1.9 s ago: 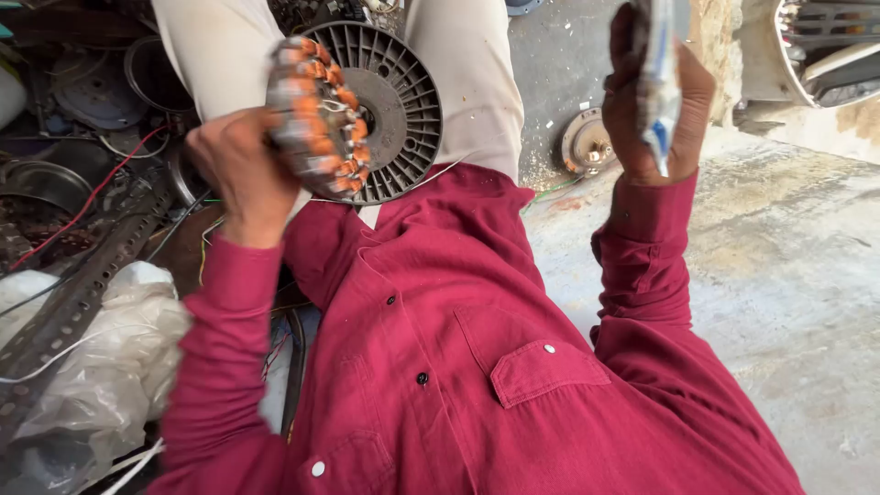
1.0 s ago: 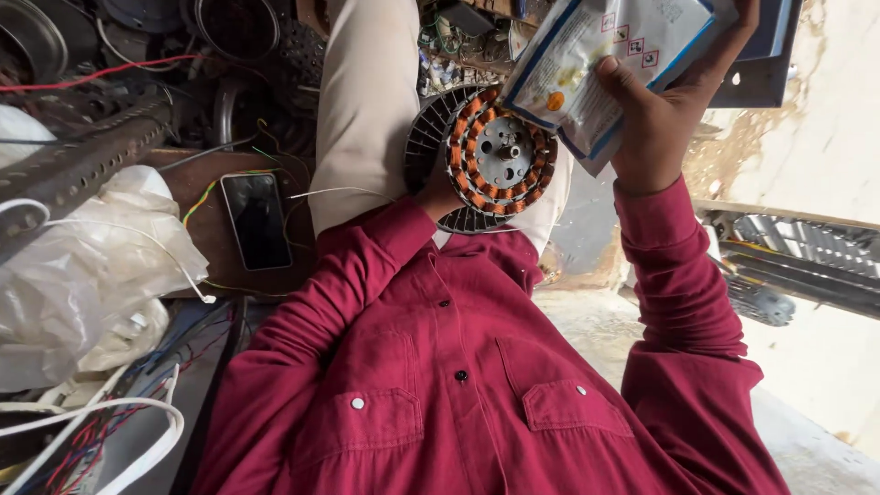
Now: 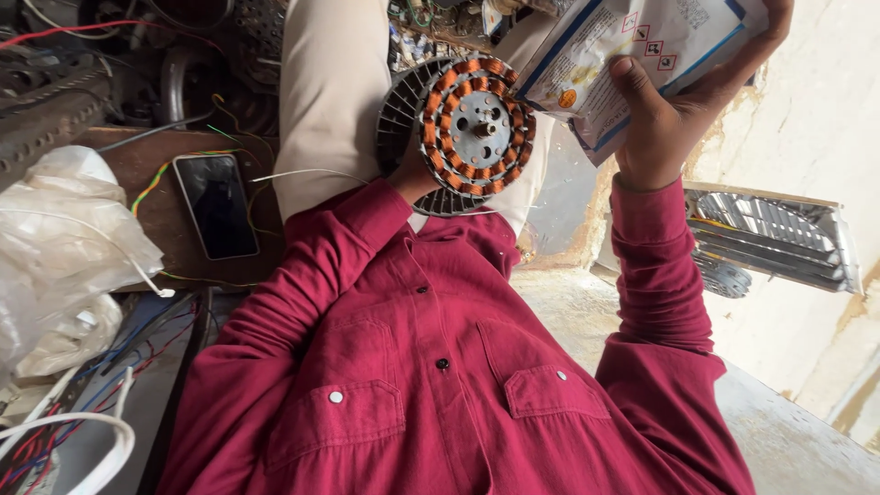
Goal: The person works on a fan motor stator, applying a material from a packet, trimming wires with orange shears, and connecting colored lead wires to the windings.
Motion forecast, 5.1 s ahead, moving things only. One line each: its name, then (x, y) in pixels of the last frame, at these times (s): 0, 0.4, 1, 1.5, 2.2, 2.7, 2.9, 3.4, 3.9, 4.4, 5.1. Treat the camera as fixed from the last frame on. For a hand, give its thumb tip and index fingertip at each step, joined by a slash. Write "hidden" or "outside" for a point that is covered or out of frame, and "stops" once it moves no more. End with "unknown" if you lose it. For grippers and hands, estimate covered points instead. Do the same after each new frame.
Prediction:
copper-wound fan stator: (477, 127) (481, 122) (487, 117) (493, 115) (501, 132) (507, 130) (505, 132) (506, 134) (501, 128) (497, 125) (496, 122)
white and blue packet: (635, 58) (640, 77) (618, 91) (588, 93) (565, 56) (578, 32) (595, 21) (624, 12) (641, 24) (644, 23) (633, 24)
left hand: (474, 155)/(457, 110) (476, 152)/(455, 104) (484, 153)/(458, 101) (499, 150)/(475, 93) (501, 153)/(475, 103) (500, 160)/(475, 107) (498, 161)/(476, 111) (500, 170)/(476, 113) (497, 161)/(473, 100) (496, 169)/(465, 97) (494, 157)/(467, 95)
right hand: (610, 77)/(768, 11) (617, 96)/(766, 30) (599, 119)/(732, 47) (571, 123)/(706, 42) (547, 89)/outside (554, 55)/outside (572, 47)/outside (601, 34)/outside (627, 33)/outside (629, 25)/outside (594, 66)/(811, 11)

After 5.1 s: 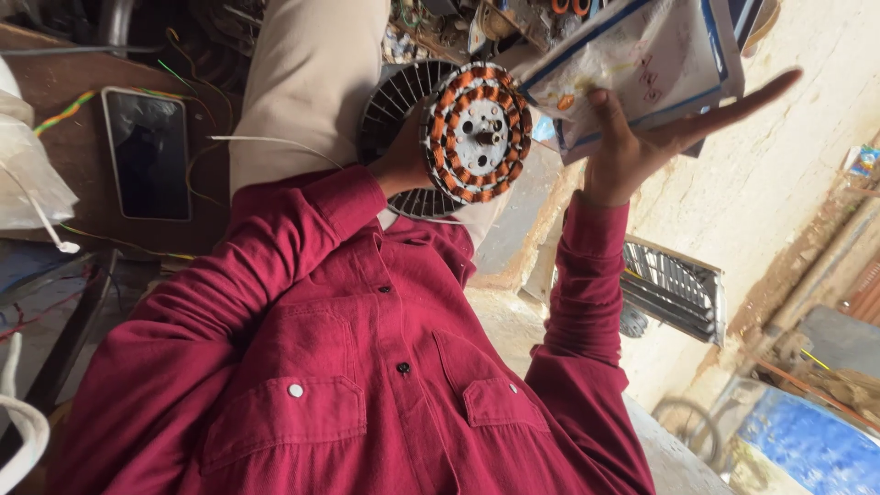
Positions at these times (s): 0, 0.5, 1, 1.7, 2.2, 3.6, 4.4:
copper-wound fan stator: (477, 133) (478, 137) (476, 136) (475, 126) (475, 119) (486, 109) (475, 108)
white and blue packet: (635, 76) (627, 77) (642, 89) (639, 122) (627, 130) (584, 130) (554, 101)
left hand: (468, 166)/(455, 100) (468, 168)/(455, 105) (468, 169)/(459, 103) (465, 156)/(460, 102) (464, 150)/(453, 95) (476, 152)/(454, 96) (483, 155)/(462, 97)
right hand: (593, 103)/(773, 106) (585, 103)/(665, 65) (608, 112)/(686, 81) (608, 150)/(687, 118) (598, 168)/(671, 135) (561, 175)/(633, 131) (533, 144)/(600, 90)

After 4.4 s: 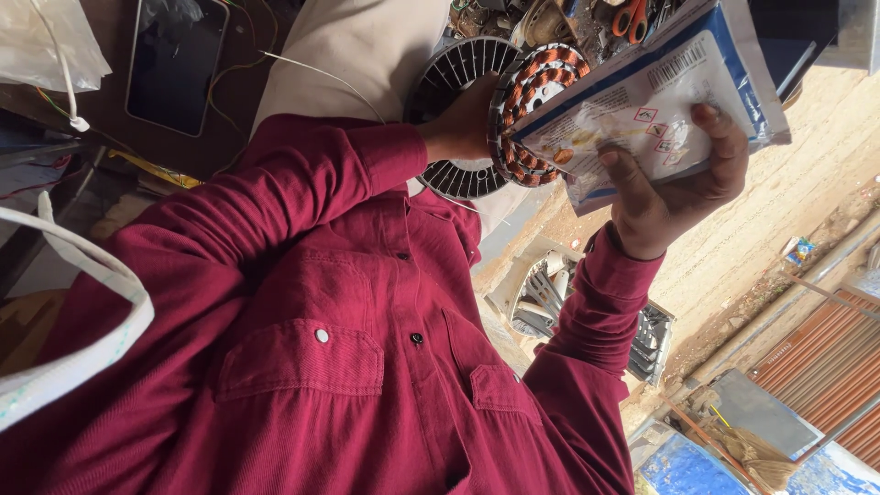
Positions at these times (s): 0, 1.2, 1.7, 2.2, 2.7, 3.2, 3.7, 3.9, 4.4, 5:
copper-wound fan stator: (533, 104) (534, 128) (535, 136) (532, 135) (535, 137) (534, 132) (527, 126) (524, 124) (511, 110) (494, 72)
white and blue packet: (649, 117) (675, 70) (701, 63) (694, 67) (712, 67) (716, 82) (717, 96) (714, 106) (704, 137) (656, 166)
left hand: (526, 153)/(524, 89) (521, 155)/(523, 98) (519, 156)/(525, 101) (531, 160)/(542, 113) (522, 163)/(527, 101) (518, 159)/(527, 92) (518, 156)/(532, 90) (509, 150)/(517, 85) (500, 138)/(512, 86) (487, 107)/(498, 78)
right hand: (609, 153)/(702, 118) (628, 108)/(728, 73) (654, 98)/(755, 62) (645, 104)/(748, 62) (666, 95)/(764, 66) (675, 104)/(774, 80) (674, 120)/(766, 99) (668, 125)/(761, 109) (665, 154)/(745, 143) (640, 195)/(692, 178)

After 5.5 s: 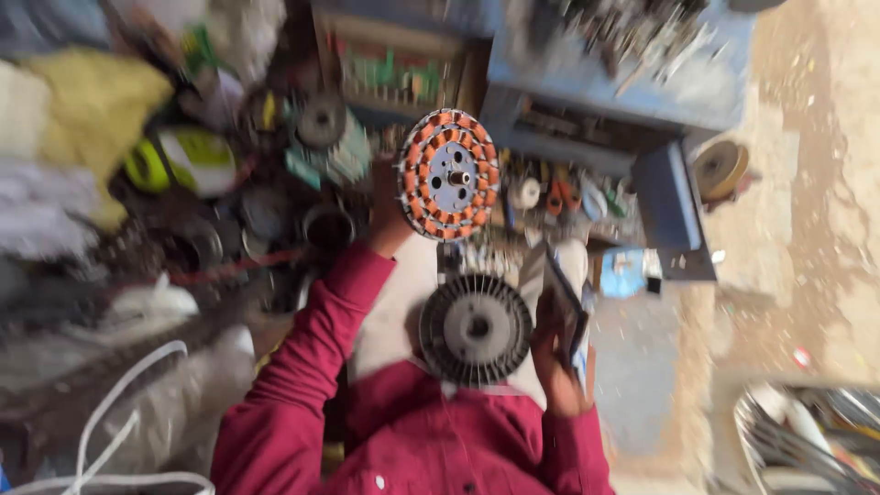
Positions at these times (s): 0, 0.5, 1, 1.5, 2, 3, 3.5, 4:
copper-wound fan stator: (450, 176) (525, 7) outside outside (506, 4) stops
white and blue packet: (568, 309) (566, 318) (571, 323) (569, 322) (548, 318) (342, 108) (250, 14) (249, 16)
left hand: (419, 184)/(417, 176) outside outside outside unknown
right hand: (577, 314)/(561, 287) (579, 325)/(559, 295) (590, 326)/(563, 294) (586, 327)/(560, 296) (567, 323)/(537, 295) (525, 307)/(496, 289) (538, 327)/(519, 311) (534, 326)/(517, 308)

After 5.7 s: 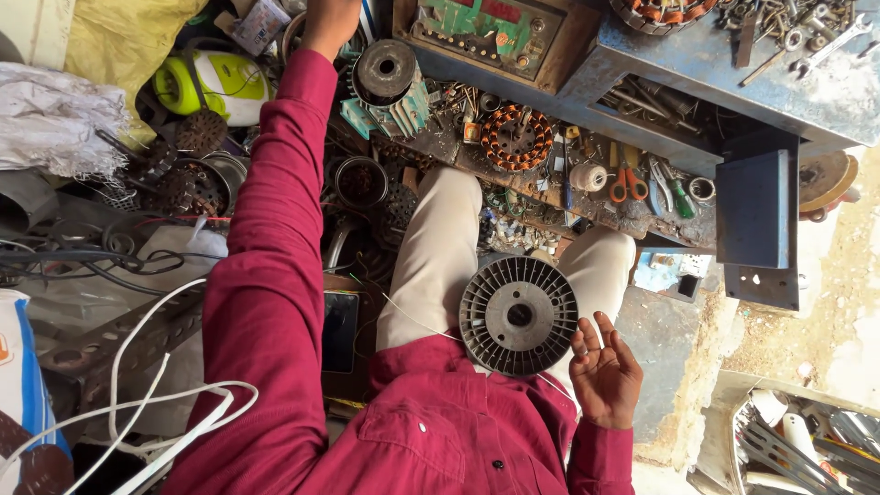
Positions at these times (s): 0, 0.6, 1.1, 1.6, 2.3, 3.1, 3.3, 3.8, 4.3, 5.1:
black ribbed plastic spool: (518, 315) (518, 315) (518, 315) (518, 315) (518, 315) (518, 315) (518, 315) (518, 324) (494, 247) (520, 259)
thin white wire sleeve: (429, 329) (429, 329) (429, 329) (429, 329) (429, 329) (429, 329) (429, 329) (429, 329) (429, 329) (455, 355)
right hand: (614, 336)/(599, 316) (618, 347)/(603, 328) (606, 337)/(590, 319) (688, 385)/(664, 359) (720, 420)/(718, 399) (728, 419)/(717, 394) (756, 417)/(745, 395) (822, 391)/(811, 364) (732, 391)/(685, 379) (591, 387)/(586, 367)

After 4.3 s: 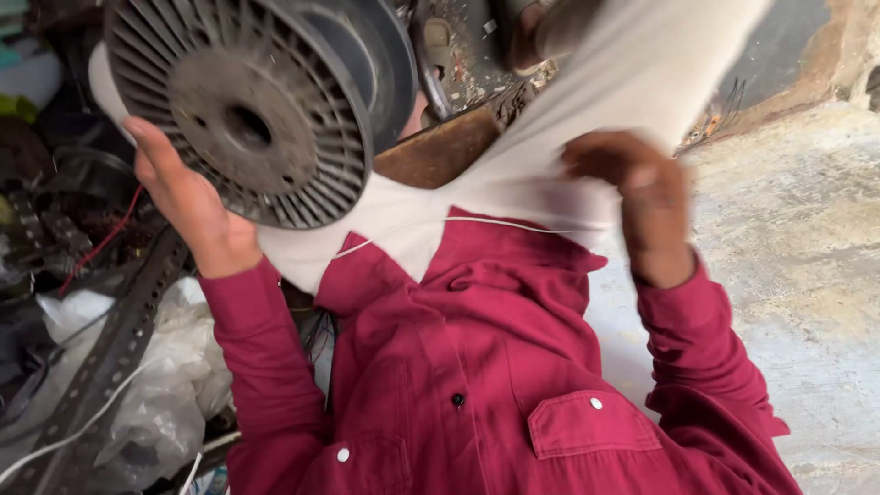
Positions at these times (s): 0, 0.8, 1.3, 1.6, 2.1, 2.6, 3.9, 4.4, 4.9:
black ribbed plastic spool: (247, 117) (298, 99) (388, 154) (391, 185) (374, 226) stops
thin white wire sleeve: (461, 219) (362, 235) (408, 221) (376, 171) (350, 190) (334, 219) (313, 282) (308, 300) (312, 303)
copper-wound fan stator: outside outside outside outside outside outside (384, 203) (362, 273) (362, 273)
left hand: (130, 134)/(161, 104) (168, 137)/(174, 118) (286, 136)/(301, 133) (294, 188)/(277, 158) (290, 257)/(291, 255) (241, 271)/(252, 271) (333, 314)/(338, 305) (329, 296)/(332, 290) (339, 306)/(347, 303)
right hand: (644, 172)/(591, 155) (461, 248)/(445, 224) (482, 235)/(473, 233) (418, 193)/(409, 192) (366, 156)/(354, 154) outside (400, 257)/(393, 247) unknown

